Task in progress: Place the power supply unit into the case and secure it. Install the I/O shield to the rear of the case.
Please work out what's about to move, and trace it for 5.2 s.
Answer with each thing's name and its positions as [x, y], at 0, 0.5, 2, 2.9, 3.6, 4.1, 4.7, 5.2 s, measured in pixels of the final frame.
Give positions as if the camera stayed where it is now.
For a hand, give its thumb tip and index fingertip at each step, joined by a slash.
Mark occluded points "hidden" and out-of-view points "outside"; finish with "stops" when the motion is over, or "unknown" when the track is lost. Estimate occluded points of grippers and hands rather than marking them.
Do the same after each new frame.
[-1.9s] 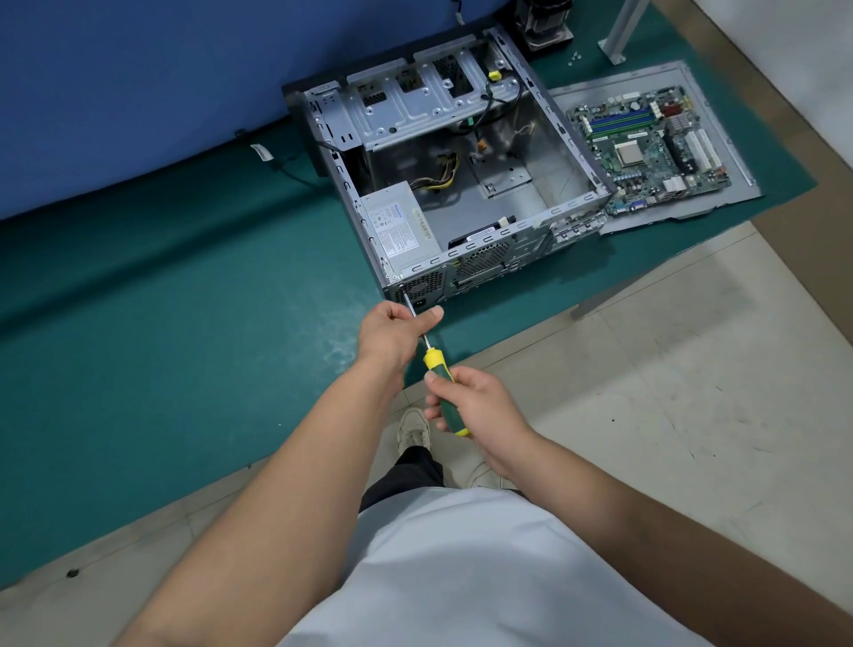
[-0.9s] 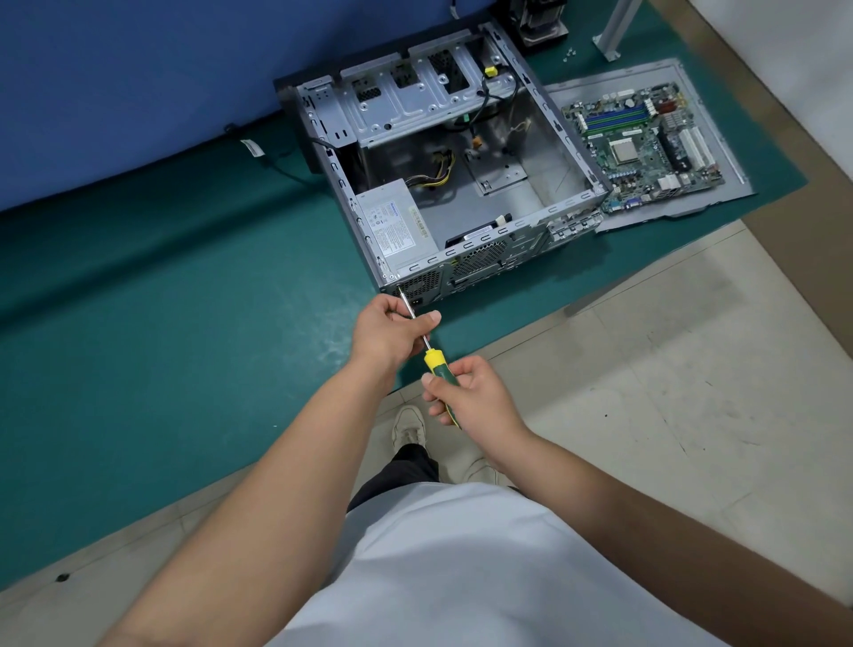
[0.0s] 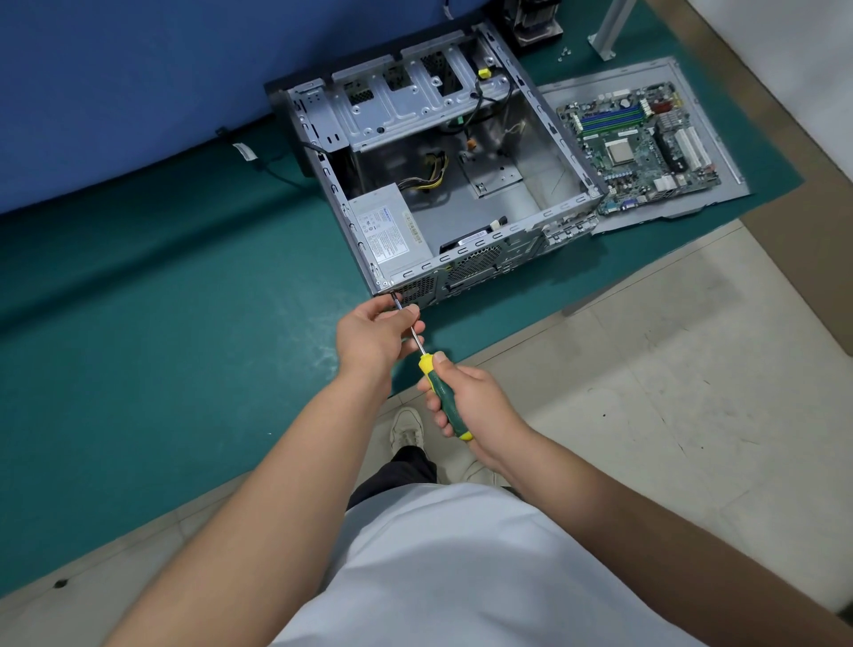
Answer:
yellow and green screwdriver: [429, 367] [462, 311] [538, 160] hidden hidden hidden hidden hidden
yellow and black power cable bundle: [429, 173] [429, 173] [429, 173] [439, 161] [459, 196] [364, 158] [356, 114] [370, 87]
left hand: [414, 310]/[399, 302] [417, 239]/[418, 242] [419, 106]/[421, 78] [448, 197]/[450, 181] [446, 205]/[435, 206] [363, 166]/[353, 171] [369, 129]/[352, 119] [384, 147]/[362, 96]
right hand: [435, 354]/[422, 389] [462, 301]/[452, 330] [565, 151]/[555, 157] [523, 107]/[536, 110] [517, 119]/[536, 111] [517, 122]/[537, 113] [516, 126]/[538, 113] [517, 131]/[533, 100]

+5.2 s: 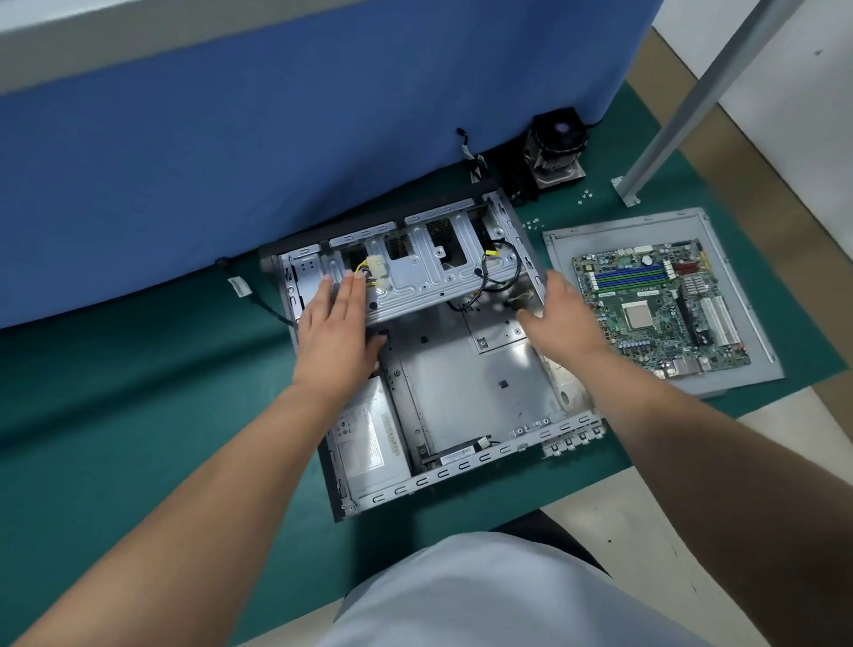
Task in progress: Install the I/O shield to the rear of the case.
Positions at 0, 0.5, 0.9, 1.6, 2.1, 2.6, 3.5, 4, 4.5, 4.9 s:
open metal computer case: [424, 347] [428, 348] [415, 359] [388, 358] [392, 356] [400, 349] [416, 374] [400, 383] [397, 384] [392, 398]
yellow and black power cable bundle: [364, 272] [369, 269] [356, 277] [320, 334] [373, 478] stops
left hand: [375, 326]/[356, 274] [349, 309]/[350, 256] [330, 318]/[336, 266] [318, 385]/[291, 329] [374, 392]/[357, 325] [394, 400]/[367, 390] [433, 428]/[400, 430] [415, 441]/[383, 442] [416, 405]/[383, 410] [404, 412]/[370, 419]
right hand: [522, 314]/[543, 277] [582, 385]/[568, 334] [573, 381]/[555, 333] [531, 262]/[507, 261] [507, 280]/[495, 230] [501, 395]/[512, 384] [528, 375]/[539, 359] [516, 388]/[528, 371] [484, 373]/[497, 363] [489, 364]/[505, 369]

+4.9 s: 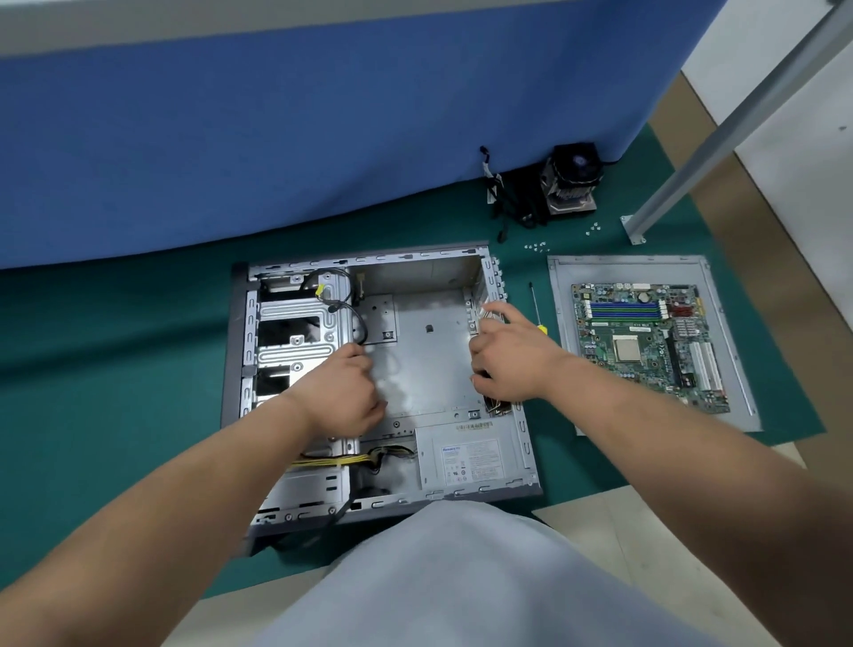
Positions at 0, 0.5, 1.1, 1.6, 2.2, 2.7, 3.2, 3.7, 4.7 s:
open metal computer case: [378, 387] [370, 368] stops
small black port connector: hidden hidden hidden hidden hidden [536, 211] [491, 309] [470, 346] hidden
left hand: [386, 399]/[354, 403] [386, 394]/[352, 406] [442, 282]/[427, 290] [424, 238]/[413, 260] [427, 235]/[415, 257] [427, 233]/[416, 257] [464, 312]/[469, 298] [452, 354]/[452, 343] [467, 402]/[475, 401]
right hand: [474, 367]/[490, 376] [460, 367]/[476, 373] [476, 328]/[469, 328] [524, 245]/[517, 236] [522, 222]/[524, 211] [530, 219]/[528, 207] [489, 326]/[494, 287] [469, 356]/[468, 332] [518, 388]/[509, 384]

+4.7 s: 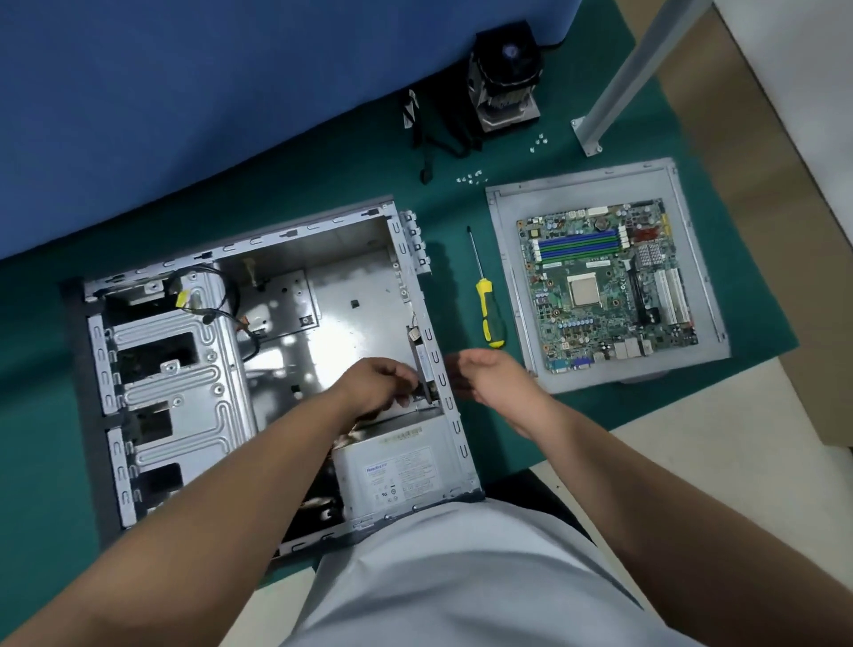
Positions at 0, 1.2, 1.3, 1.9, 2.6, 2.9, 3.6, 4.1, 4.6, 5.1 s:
left hand: [404, 390]/[411, 391] [408, 391]/[430, 394] [412, 388]/[428, 395] [413, 396]/[427, 394] [408, 396]/[425, 395] [406, 394]/[422, 394] [417, 386]/[436, 382] [410, 387]/[428, 381] [408, 393]/[423, 386] [404, 392]/[418, 384]
right hand: [459, 365]/[451, 357] [463, 372]/[451, 360] [465, 371]/[453, 359] [465, 372]/[451, 356] [471, 370]/[464, 354] [472, 371]/[464, 356] [461, 373]/[449, 356] [456, 371]/[439, 356] [476, 251]/[467, 245] [464, 179]/[462, 178]

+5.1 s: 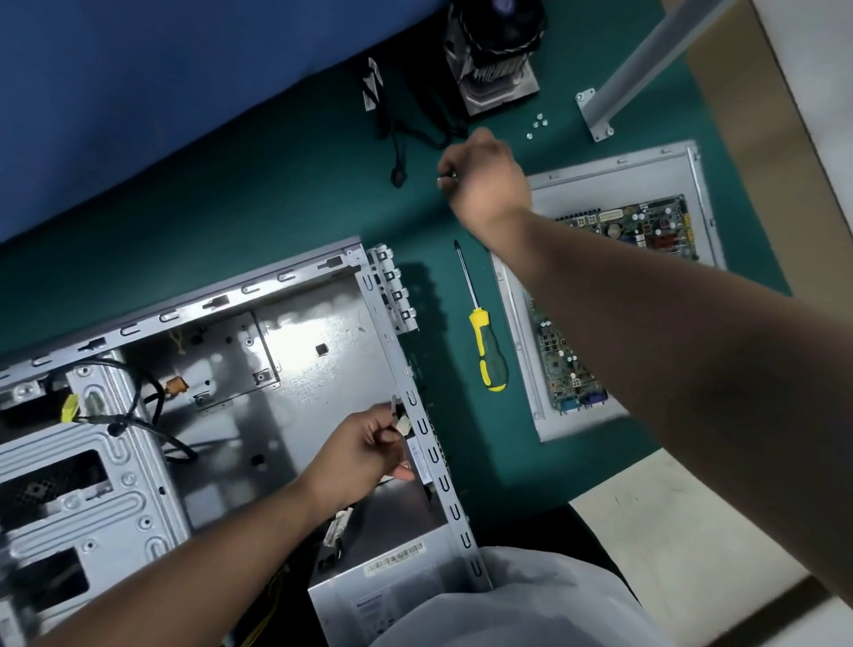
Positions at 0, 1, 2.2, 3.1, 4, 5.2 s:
left hand: [392, 457]/[409, 446] [404, 462]/[420, 457] [414, 460]/[433, 465] [420, 465]/[425, 473] [415, 465]/[422, 484] [410, 459]/[425, 454]
right hand: [449, 181]/[445, 179] [448, 420]/[440, 414] [431, 431]/[434, 421] [440, 432]/[440, 420] [432, 431]/[432, 424] [433, 430]/[435, 425]

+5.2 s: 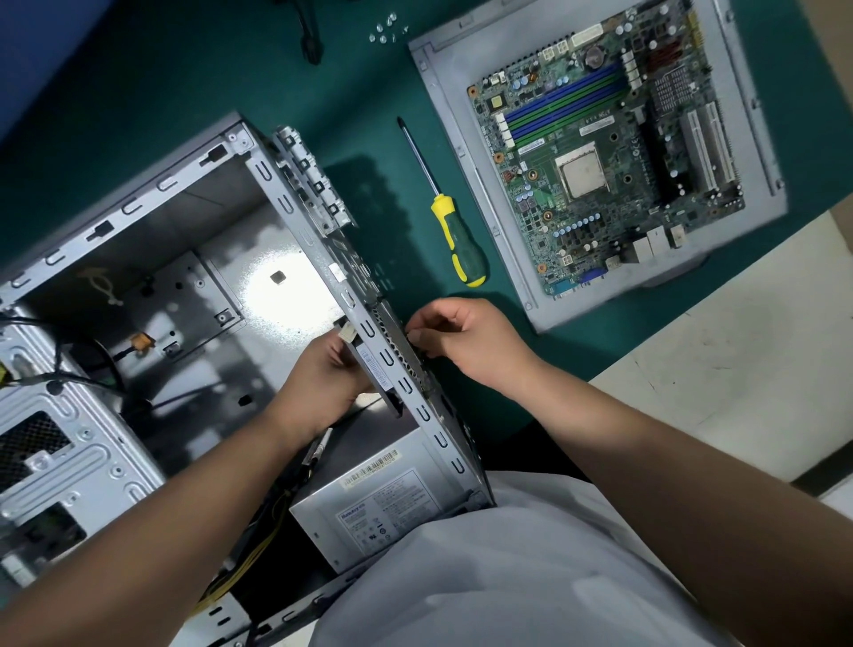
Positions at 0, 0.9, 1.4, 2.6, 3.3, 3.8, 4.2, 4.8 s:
yellow and green screwdriver: [444, 207] [444, 207] [444, 207] [444, 207] [448, 200] [467, 219] [505, 270] [502, 283]
right hand: [411, 340]/[410, 333] [409, 339]/[408, 337] [408, 338]/[405, 338] [430, 313]/[418, 313] [475, 242]/[487, 201] [466, 226]/[488, 153] [524, 249]/[569, 210] [519, 264]/[558, 232]

